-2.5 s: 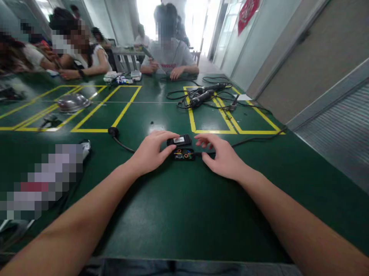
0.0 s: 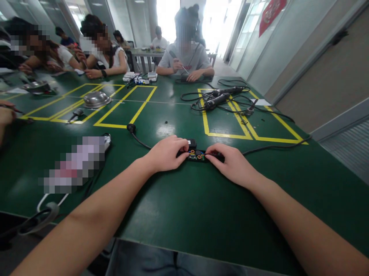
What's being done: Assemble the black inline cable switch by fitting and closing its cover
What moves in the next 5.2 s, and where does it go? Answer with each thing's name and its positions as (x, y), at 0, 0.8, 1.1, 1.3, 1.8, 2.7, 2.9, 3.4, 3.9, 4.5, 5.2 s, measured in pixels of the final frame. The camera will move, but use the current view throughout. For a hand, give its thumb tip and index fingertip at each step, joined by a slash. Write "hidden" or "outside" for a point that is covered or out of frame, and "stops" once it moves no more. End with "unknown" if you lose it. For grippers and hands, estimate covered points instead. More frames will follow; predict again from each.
black switch cover with white label: (189, 143) (189, 143) (189, 143) (189, 143) (186, 140) (196, 152) (196, 152) (195, 152) (189, 138) (186, 140) (186, 140)
left hand: (185, 155)/(184, 156) (182, 154)/(181, 157) (181, 152)/(181, 157) (184, 149)/(182, 152) (179, 144)/(184, 136) (189, 159)/(192, 151) (189, 160)/(192, 152) (189, 160)/(192, 151) (187, 142)/(183, 139) (186, 151)/(183, 152) (187, 152)/(184, 154)
right hand: (205, 155)/(205, 157) (208, 155)/(208, 158) (207, 155)/(206, 158) (208, 155)/(206, 158) (211, 155)/(204, 150) (201, 160)/(199, 152) (201, 159)/(199, 152) (200, 160)/(198, 152) (202, 156)/(205, 147) (205, 155)/(205, 157) (207, 152)/(207, 156)

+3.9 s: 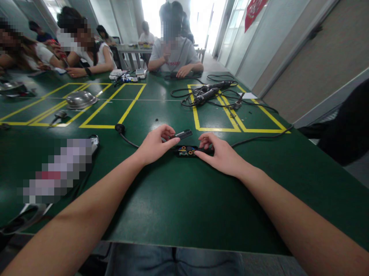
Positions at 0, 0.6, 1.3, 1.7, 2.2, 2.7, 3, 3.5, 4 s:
left hand: (179, 139)/(174, 136) (179, 148)/(176, 149) (180, 149)/(177, 151) (176, 149)/(176, 154) (175, 151)/(176, 154) (176, 152)/(177, 154) (176, 152)/(178, 155) (177, 153)/(177, 158) (173, 145)/(178, 141)
right hand: (194, 152)/(196, 143) (197, 151)/(197, 152) (199, 148)/(199, 152) (199, 148)/(200, 154) (200, 150)/(199, 154) (200, 151)/(201, 155) (200, 152)/(201, 156) (198, 153)/(199, 160) (199, 156)/(194, 151)

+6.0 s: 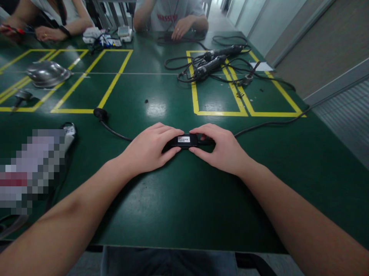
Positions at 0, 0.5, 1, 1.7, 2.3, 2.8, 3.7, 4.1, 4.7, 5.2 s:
black switch cover with white label: (184, 140) (184, 139) (184, 140) (184, 140) (184, 140) (184, 139) (185, 139) (185, 139) (169, 125) (168, 127)
left hand: (179, 147)/(184, 136) (178, 147)/(182, 137) (177, 147)/(184, 124) (178, 147)/(184, 128) (177, 149)/(183, 135) (176, 148)/(184, 135) (176, 148)/(184, 134) (179, 147)/(185, 133) (163, 132)/(168, 120) (164, 132)/(168, 126)
right hand: (191, 148)/(187, 138) (190, 147)/(187, 138) (190, 148)/(187, 138) (189, 148)/(187, 138) (190, 149)/(187, 139) (191, 150)/(187, 138) (192, 149)/(188, 138) (191, 150)/(187, 134) (191, 149)/(192, 134) (198, 145)/(197, 143)

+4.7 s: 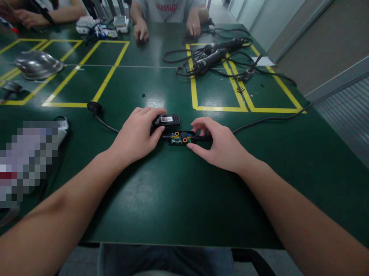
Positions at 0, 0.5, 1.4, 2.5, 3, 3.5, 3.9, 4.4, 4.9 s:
black switch cover with white label: (167, 120) (165, 122) (166, 123) (166, 123) (172, 121) (180, 134) (180, 134) (164, 117) (163, 119)
left hand: (160, 127)/(165, 115) (161, 127)/(166, 121) (168, 139)/(166, 139) (165, 130)/(167, 131) (168, 127)/(173, 115) (177, 139)/(185, 131) (177, 141)/(184, 133) (161, 124)/(159, 118) (166, 137)/(163, 139)
right hand: (189, 145)/(189, 129) (196, 141)/(195, 138) (194, 138)/(194, 139) (199, 140)/(195, 141) (198, 140)/(191, 117) (187, 144)/(184, 131) (186, 140)/(186, 133) (194, 140)/(193, 135) (194, 138)/(191, 137)

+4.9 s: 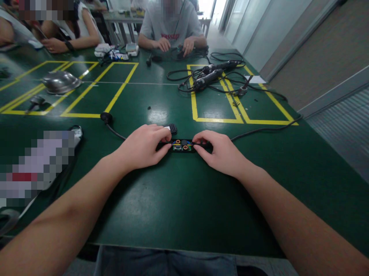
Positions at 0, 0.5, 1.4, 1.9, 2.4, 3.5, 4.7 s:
black switch cover with white label: (167, 129) (167, 129) (167, 129) (164, 129) (182, 141) (183, 142) (186, 143)
left hand: (168, 145)/(166, 147) (170, 144)/(168, 145) (168, 143)/(170, 148) (164, 135)/(167, 125) (176, 146)/(182, 137) (181, 148)/(186, 141) (183, 149)/(190, 142)
right hand: (195, 147)/(192, 145) (195, 146)/(192, 146) (197, 146)/(196, 149) (197, 147)/(195, 148) (204, 146)/(192, 135) unknown

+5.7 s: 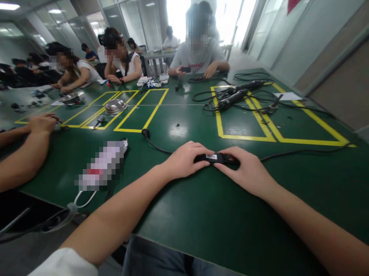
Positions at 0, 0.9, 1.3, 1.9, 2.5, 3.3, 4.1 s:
black switch cover with white label: (212, 157) (205, 147) (196, 143) (198, 143) (198, 143) (205, 143) (212, 156)
left hand: (210, 164)/(215, 156) (201, 151)/(204, 143) (193, 147)/(195, 146) (198, 156)/(198, 157) (196, 156)/(196, 160) (199, 148)/(206, 142) (206, 159)/(214, 158)
right hand: (215, 163)/(216, 157) (215, 161)/(221, 149) (223, 161)/(225, 161) (225, 159)/(224, 160) (224, 160)/(224, 163) (222, 164)/(218, 141) (213, 168)/(214, 139)

